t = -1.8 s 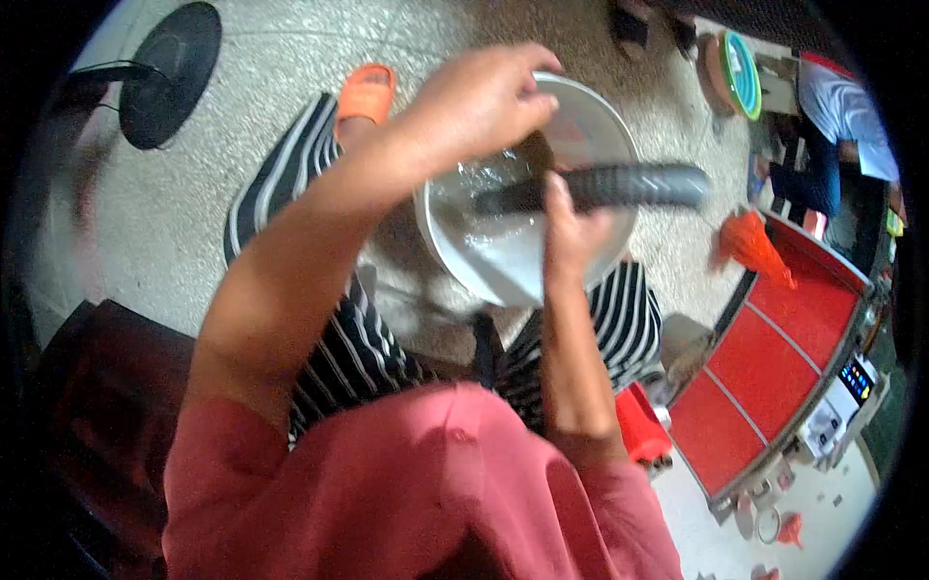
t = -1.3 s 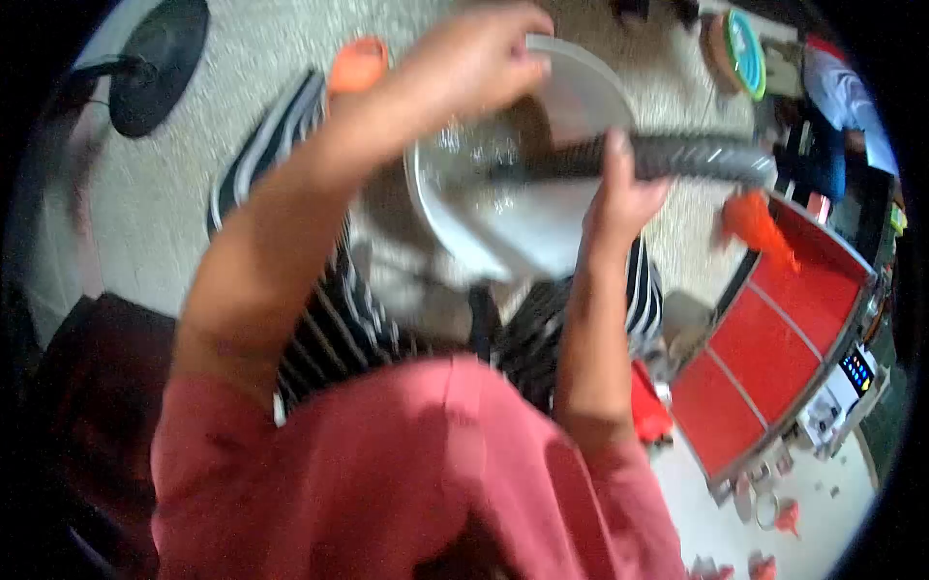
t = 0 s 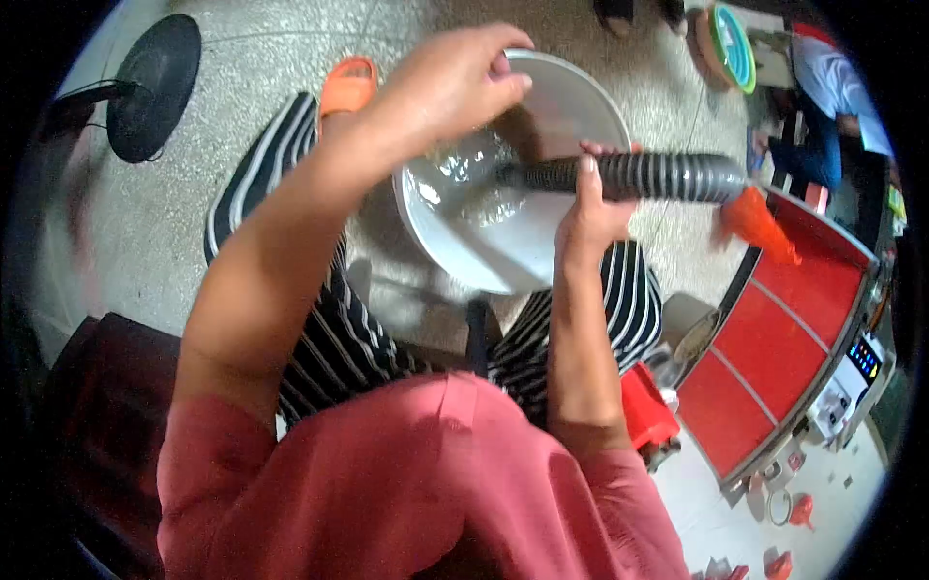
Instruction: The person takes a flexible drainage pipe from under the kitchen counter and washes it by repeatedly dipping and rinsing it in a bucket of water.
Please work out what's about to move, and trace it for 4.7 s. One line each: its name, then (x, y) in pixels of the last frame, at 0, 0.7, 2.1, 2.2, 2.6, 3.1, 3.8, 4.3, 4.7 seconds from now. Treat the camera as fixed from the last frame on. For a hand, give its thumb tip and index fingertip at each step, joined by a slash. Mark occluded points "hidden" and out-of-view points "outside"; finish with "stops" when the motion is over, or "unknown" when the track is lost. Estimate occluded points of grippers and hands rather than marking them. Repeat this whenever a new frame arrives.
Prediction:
dark gray corrugated drain hose: (607, 175) (550, 140) (625, 200) (637, 189) (613, 244) (618, 258) (691, 275) (620, 233) (577, 191)
left hand: (522, 72)/(523, 38) (516, 40)/(514, 11) (527, 60)/(522, 33) (524, 60)/(519, 33) (521, 56)/(516, 27) (522, 54)/(520, 25) (515, 75)/(508, 46) (512, 73)/(508, 42) (505, 65)/(499, 36)
right hand: (567, 150)/(586, 142) (520, 140)/(544, 124) (637, 180)/(665, 157) (658, 177)/(688, 157) (673, 240)/(704, 204) (685, 249)/(707, 214) (800, 358)/(810, 307) (630, 214)/(662, 185) (551, 191)/(566, 175)

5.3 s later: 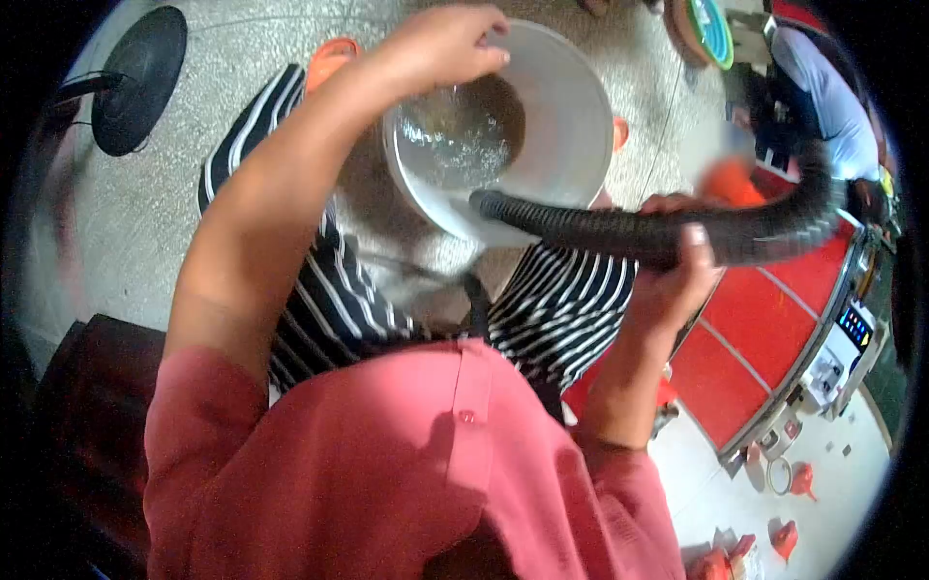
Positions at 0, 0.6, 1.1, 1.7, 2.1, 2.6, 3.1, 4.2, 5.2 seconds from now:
dark gray corrugated drain hose: (653, 236) (699, 250) (651, 289) (570, 341) (573, 291) (598, 234) (504, 146) (615, 182) (599, 207)
left hand: (506, 58)/(502, 29) (502, 115)/(476, 107) (657, 466)/(729, 416) (604, 467)/(665, 449) (601, 347)/(636, 293) (610, 280)/(639, 215) outside outside (526, 225)/(548, 191)
right hand: (670, 222)/(676, 201) (773, 310)/(772, 288) (661, 224)/(637, 207) (549, 233)/(519, 229) (535, 293)/(572, 239) (554, 265)/(588, 210) (491, 173)/(517, 141) (660, 161)/(655, 167) (655, 243)/(653, 167)

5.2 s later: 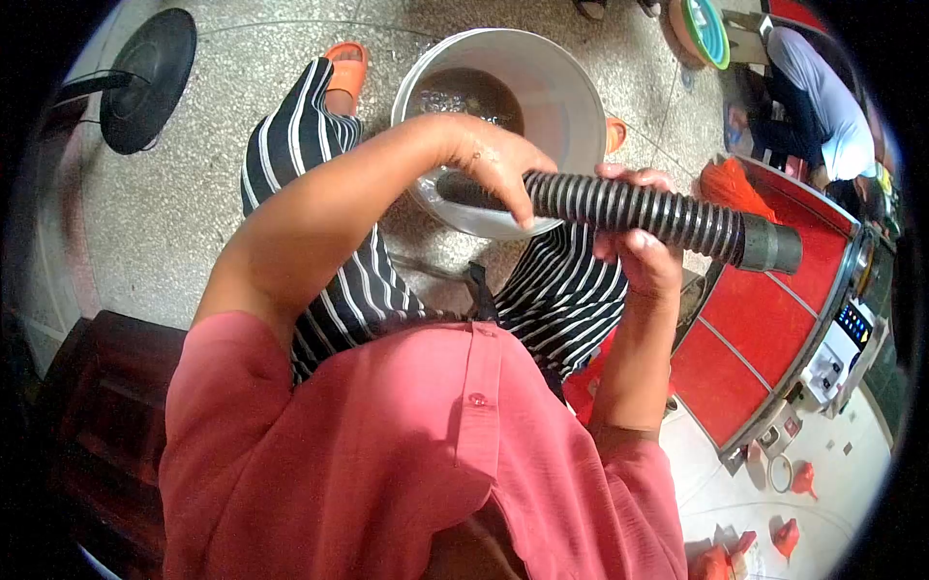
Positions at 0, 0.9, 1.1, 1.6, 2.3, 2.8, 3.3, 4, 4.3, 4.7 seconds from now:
dark gray corrugated drain hose: (588, 200) (609, 162) (601, 185) (517, 190) (550, 139) (622, 196) (605, 199) (668, 279) (637, 261) (620, 234)
left hand: (523, 218)/(543, 187) (510, 37)/(505, 32) (508, 36)/(505, 30) (524, 95)/(523, 72) (501, 93)/(499, 66) (504, 85)/(501, 62) (502, 80)/(498, 59) (525, 185)/(516, 157) (538, 225)/(542, 172) (559, 246)/(574, 192)
right hand: (637, 229)/(636, 163) (665, 200)/(651, 183) (633, 197)/(643, 179) (522, 206)/(513, 173) (554, 137)/(562, 132) (697, 192)/(703, 179) (675, 182)/(683, 163) (769, 335)/(778, 285) (721, 304)/(715, 280) (685, 242)/(677, 237)

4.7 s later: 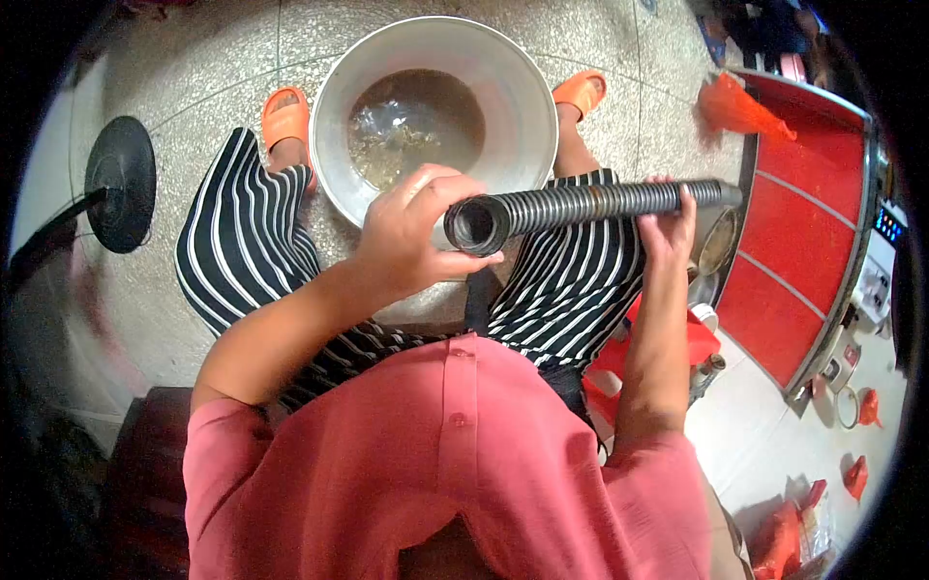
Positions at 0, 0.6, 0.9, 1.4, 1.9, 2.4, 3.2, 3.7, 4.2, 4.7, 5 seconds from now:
dark gray corrugated drain hose: (588, 204) (595, 131) (529, 116) (480, 126) (494, 110) (498, 123) (519, 136) (468, 110) (619, 185) (608, 169) (603, 182)
left hand: (492, 252)/(479, 190) (414, 125)/(382, 63) (343, 74)/(320, 50) (333, 67)/(323, 42) (342, 74)/(330, 45) (339, 72)/(331, 50) (348, 85)/(338, 58) (465, 190)/(457, 148) (408, 132)/(385, 107) (427, 142)/(410, 106) (437, 179)/(422, 170)
right hand: (682, 187)/(672, 183) (701, 155)/(693, 145) (537, 141)/(538, 97) (478, 149)/(483, 110) (492, 129)/(495, 96) (495, 150)/(501, 105) (525, 130)/(544, 110) (458, 135)/(515, 86) (753, 183)/(743, 171) (755, 209)/(744, 187) (752, 212)/(744, 183)

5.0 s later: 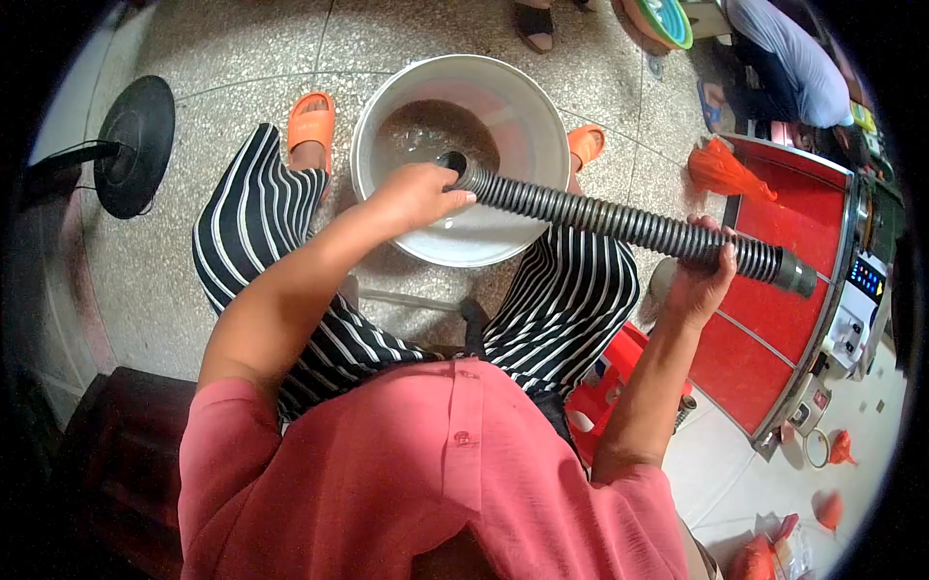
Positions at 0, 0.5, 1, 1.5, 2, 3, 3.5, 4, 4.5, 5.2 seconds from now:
dark gray corrugated drain hose: (610, 219) (608, 221) (533, 191) (508, 170) (509, 149) (512, 181) (424, 78) (477, 57) (634, 143) (481, 121)
left hand: (466, 200)/(452, 190) (457, 190)/(449, 176) (434, 128)/(427, 107) (428, 119)/(422, 100) (433, 114)/(426, 98) (493, 224)/(507, 173) (429, 80)/(427, 80) (454, 116)/(460, 95) (464, 294)/(484, 257) (467, 276)/(484, 239)
right hand: (729, 250)/(723, 227) (721, 250)/(721, 220) (541, 214)/(547, 171) (503, 162)/(520, 136) (492, 130)/(519, 83) (477, 211)/(540, 135) (490, 201)/(537, 158) (606, 196)/(630, 165) (736, 261)/(755, 229) (513, 155)/(535, 115)

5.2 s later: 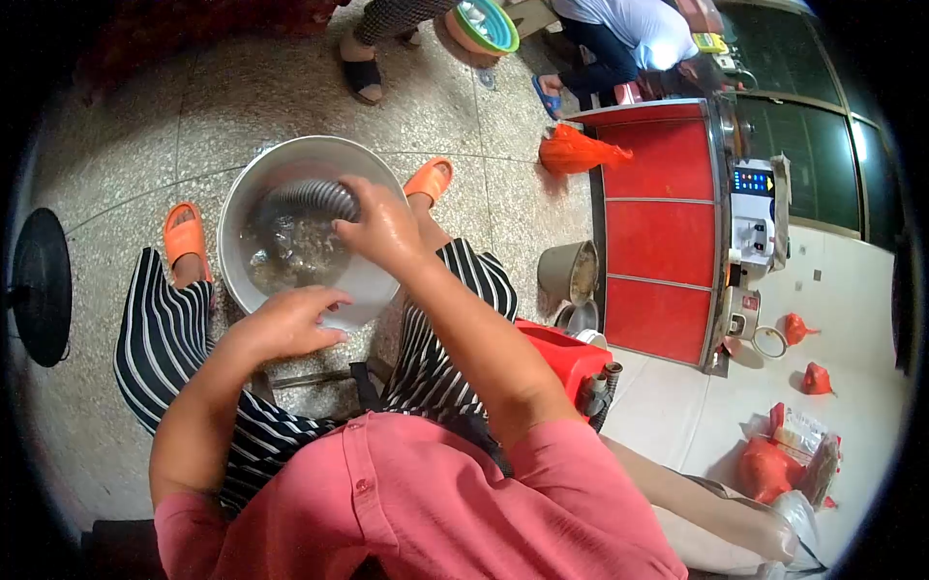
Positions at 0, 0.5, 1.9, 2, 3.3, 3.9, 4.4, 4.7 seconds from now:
dark gray corrugated drain hose: (312, 199) (417, 243) (445, 242) (446, 215) (442, 230) (551, 259) (569, 281) (524, 267)
left hand: (339, 339)/(344, 302) (276, 231)/(274, 212) (252, 211)/(251, 196) (254, 211)/(248, 193) (259, 221)/(204, 170) (324, 263)/(336, 257) (399, 377)/(399, 350) (332, 297)/(325, 286)
right hand: (346, 220)/(356, 177) (500, 277)/(494, 228) (544, 276)/(532, 224) (561, 261)/(557, 212) (598, 257)/(565, 250) (573, 256)/(560, 239) (597, 263)/(580, 248) (578, 261)/(565, 235)

